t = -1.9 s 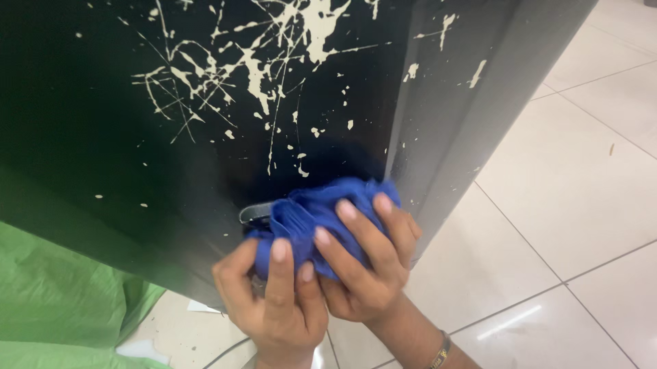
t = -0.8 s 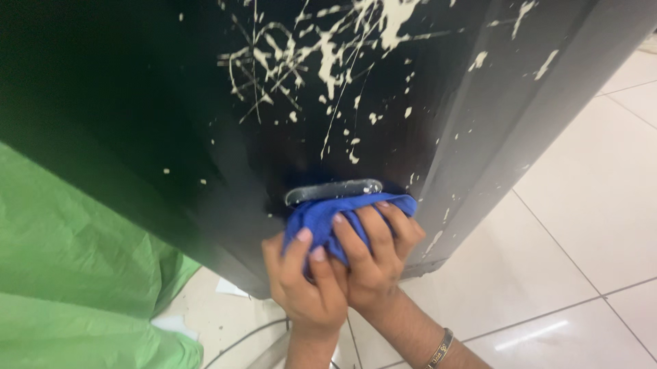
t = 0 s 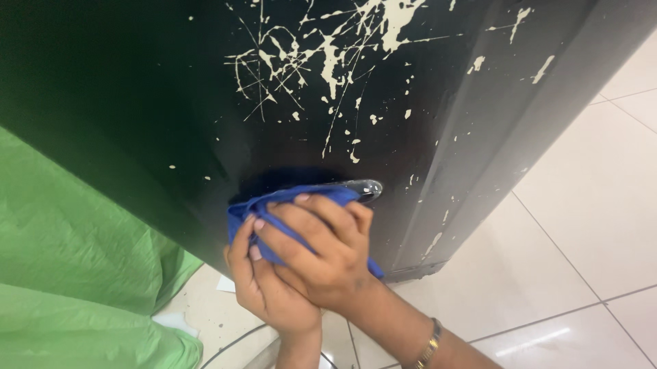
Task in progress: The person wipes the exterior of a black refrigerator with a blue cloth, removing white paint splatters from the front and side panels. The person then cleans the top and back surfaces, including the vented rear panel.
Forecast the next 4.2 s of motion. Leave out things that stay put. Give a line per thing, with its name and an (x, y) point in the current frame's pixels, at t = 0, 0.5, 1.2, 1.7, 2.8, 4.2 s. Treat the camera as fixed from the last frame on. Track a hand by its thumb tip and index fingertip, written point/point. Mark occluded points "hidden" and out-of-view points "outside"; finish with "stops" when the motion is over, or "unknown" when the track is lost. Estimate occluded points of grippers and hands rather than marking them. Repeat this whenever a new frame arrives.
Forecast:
blue cloth: (296, 220) (311, 256) (324, 220) (355, 200) (251, 272) outside
left hand: (254, 253)/(258, 220) (292, 275)/(286, 250) (308, 252)/(300, 216) (350, 249)/(330, 194) (229, 299)/(229, 278) outside
right hand: (269, 252)/(264, 226) (294, 278)/(286, 263) (307, 244)/(317, 217) (331, 209)/(355, 188) (222, 301)/(204, 292) unknown

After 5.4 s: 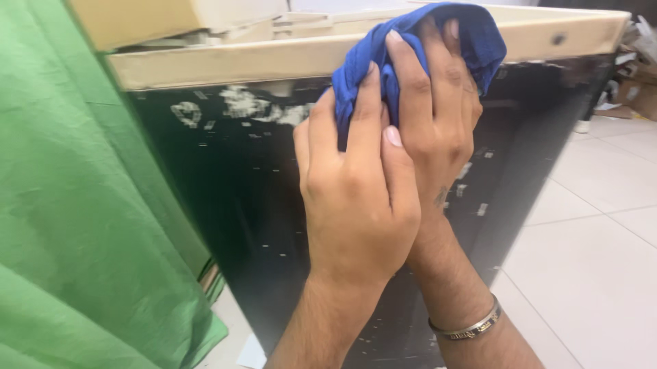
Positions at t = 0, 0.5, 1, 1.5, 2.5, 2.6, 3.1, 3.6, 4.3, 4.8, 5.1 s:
blue cloth: (413, 67) (202, 89) (236, 182) (278, 216) (325, 226) (352, 220) (360, 207) (409, 166) (469, 162) (465, 171) (485, 155)
left hand: (393, 138)/(369, 84) (171, 142)/(155, 95) (195, 209)/(200, 177) (259, 240)/(246, 204) (316, 255)/(303, 218) (349, 246)/(337, 207) (355, 233)/(345, 199) (410, 206)/(397, 176) (451, 211)/(450, 172) (446, 222)/(443, 181) (459, 223)/(464, 180)
right hand: (361, 89)/(396, 43) (172, 118)/(180, 69) (222, 217)/(236, 181) (269, 242)/(272, 210) (322, 255)/(328, 223) (354, 250)/(361, 217) (364, 231)/(373, 211) (409, 178)/(427, 158) (468, 180)/(486, 153) (459, 189)/(477, 158) (481, 168)/(502, 138)

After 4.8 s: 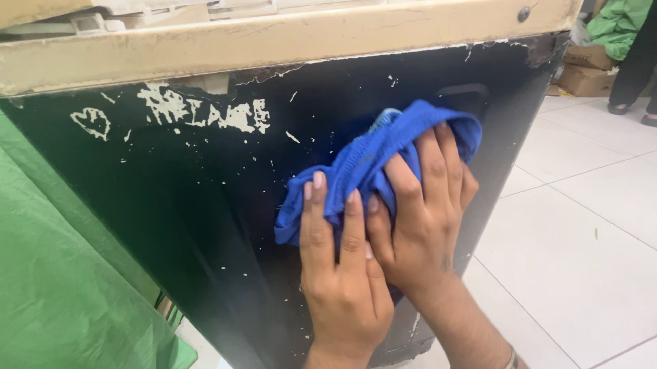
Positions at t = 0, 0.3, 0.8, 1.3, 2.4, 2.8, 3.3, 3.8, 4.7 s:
blue cloth: (378, 169) (398, 145) (355, 134) (289, 126) outside outside outside (9, 265) (161, 332)
left hand: (363, 242)/(350, 188) (379, 240)/(377, 183) (336, 242)/(320, 182) (276, 241)/(250, 177) outside outside outside outside outside/(114, 331)
right hand: (374, 195)/(391, 149) (396, 164)/(418, 120) (339, 167)/(360, 115) (275, 165)/(289, 116) outside outside outside outside outside/(121, 344)

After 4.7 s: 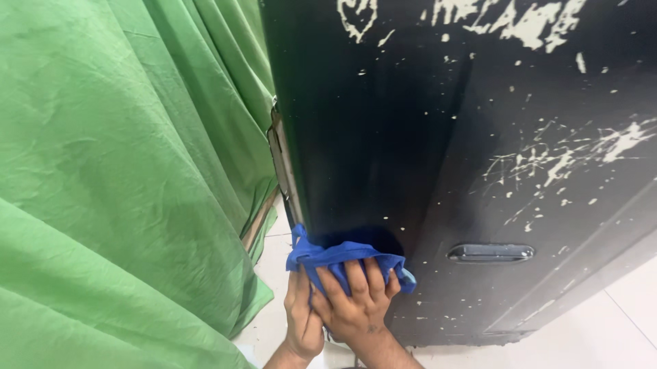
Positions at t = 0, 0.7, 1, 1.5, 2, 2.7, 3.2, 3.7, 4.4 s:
blue cloth: (347, 264) (372, 249) (405, 261) (518, 250) (582, 266) (637, 276) (615, 282) outside (609, 174)
left hand: (316, 299)/(309, 248) (361, 289)/(331, 245) (404, 302)/(380, 269) (481, 313)/(470, 261) (526, 285)/(521, 236) (594, 317)/(615, 261) (574, 322)/(573, 256) outside (510, 231)/(564, 116)
right hand: (312, 287)/(318, 262) (346, 273)/(352, 244) (404, 279)/(405, 266) (503, 277)/(507, 250) (531, 308)/(572, 278) (615, 310)/(620, 267) (588, 327)/(577, 275) outside (530, 215)/(561, 136)

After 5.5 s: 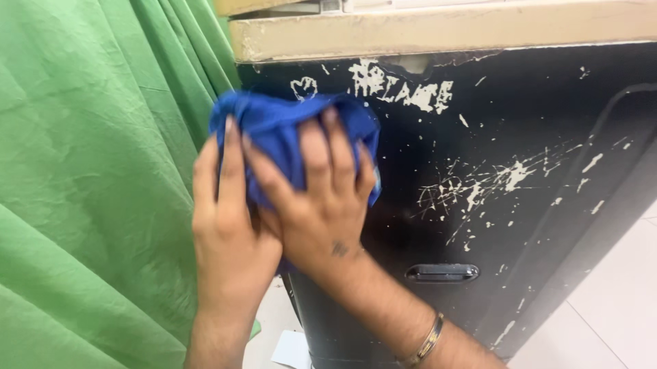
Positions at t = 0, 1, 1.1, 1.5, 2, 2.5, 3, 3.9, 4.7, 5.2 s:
blue cloth: (293, 144) (610, 272) (628, 270) outside outside (555, 215) (534, 279) (482, 304) (477, 302) (454, 298)
left hand: (264, 192)/(232, 120) (590, 310)/(598, 263) (611, 306)/(632, 258) outside (633, 189)/outside (516, 247)/(544, 194) (508, 300)/(512, 254) (482, 333)/(464, 280) (491, 331)/(478, 285) (471, 325)/(458, 277)
right hand: (256, 189)/(252, 145) (584, 294)/(607, 270) (609, 287)/(644, 265) outside (642, 162)/outside (515, 237)/(564, 208) (510, 293)/(535, 275) (485, 323)/(491, 283) (483, 335)/(486, 277) (458, 328)/(467, 274)

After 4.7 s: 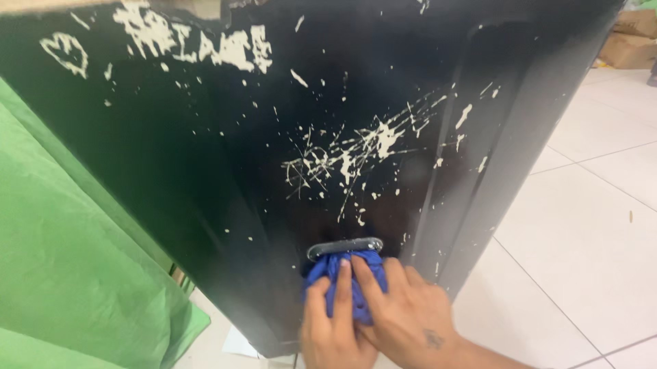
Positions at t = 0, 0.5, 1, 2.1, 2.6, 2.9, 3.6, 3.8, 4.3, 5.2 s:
blue cloth: (347, 284) (322, 285) (324, 282) (370, 289) (355, 261) (384, 309) (417, 247) (404, 285) (357, 343) (320, 345)
left hand: (367, 311)/(343, 266) (346, 310)/(320, 262) (346, 310)/(321, 257) (379, 315)/(357, 271) (356, 289)/(337, 263) (379, 331)/(365, 307) (418, 270)/(418, 250) (396, 313)/(397, 289) outside/(349, 336) (323, 363)/(301, 347)
right hand: (358, 318)/(353, 254) (332, 316)/(333, 255) (331, 316)/(336, 256) (378, 311)/(369, 278) (351, 284)/(355, 275) (388, 325)/(382, 318) (430, 255)/(439, 226) (397, 300)/(408, 285) outside/(369, 342) (326, 365)/(309, 357)

